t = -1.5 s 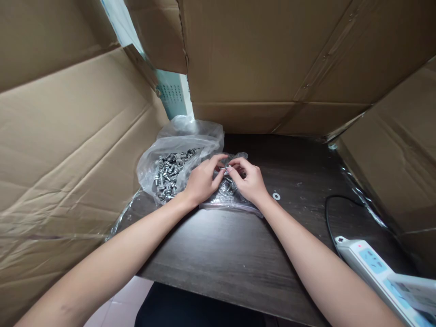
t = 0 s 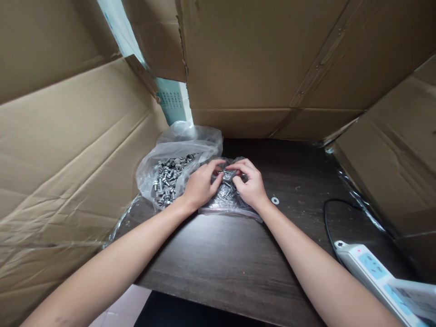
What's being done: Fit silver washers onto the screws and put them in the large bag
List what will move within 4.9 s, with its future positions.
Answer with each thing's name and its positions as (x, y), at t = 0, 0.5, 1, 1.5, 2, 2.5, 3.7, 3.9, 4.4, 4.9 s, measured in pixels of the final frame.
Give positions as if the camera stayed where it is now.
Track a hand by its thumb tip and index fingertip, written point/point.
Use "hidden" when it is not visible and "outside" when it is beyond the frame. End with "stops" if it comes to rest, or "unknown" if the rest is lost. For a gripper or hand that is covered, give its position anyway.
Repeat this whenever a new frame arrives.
left hand: (222, 175)/(226, 163) (223, 175)/(226, 164) (223, 176)/(227, 166) (224, 176)/(227, 166) (224, 177)/(225, 168) (224, 178)/(224, 175) stops
right hand: (236, 176)/(227, 171) (234, 175)/(228, 174) (234, 175)/(229, 177) (235, 175)/(227, 174) (233, 175)/(227, 174) (229, 171)/(229, 178) (230, 169)/(233, 181) (230, 172)/(230, 177) (233, 168)/(234, 178) (231, 169)/(235, 180)

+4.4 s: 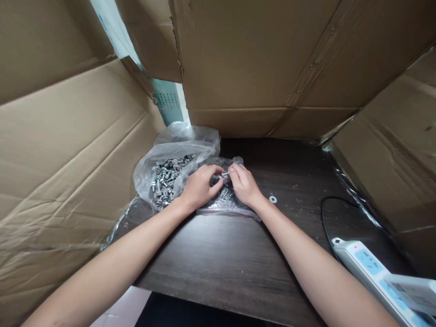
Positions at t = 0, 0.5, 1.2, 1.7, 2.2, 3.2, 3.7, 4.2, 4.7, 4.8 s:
right hand: (230, 168)/(231, 178) (228, 168)/(233, 180) (230, 174)/(228, 175) (237, 175)/(231, 176) (235, 173)/(228, 176) (229, 172)/(229, 179) stops

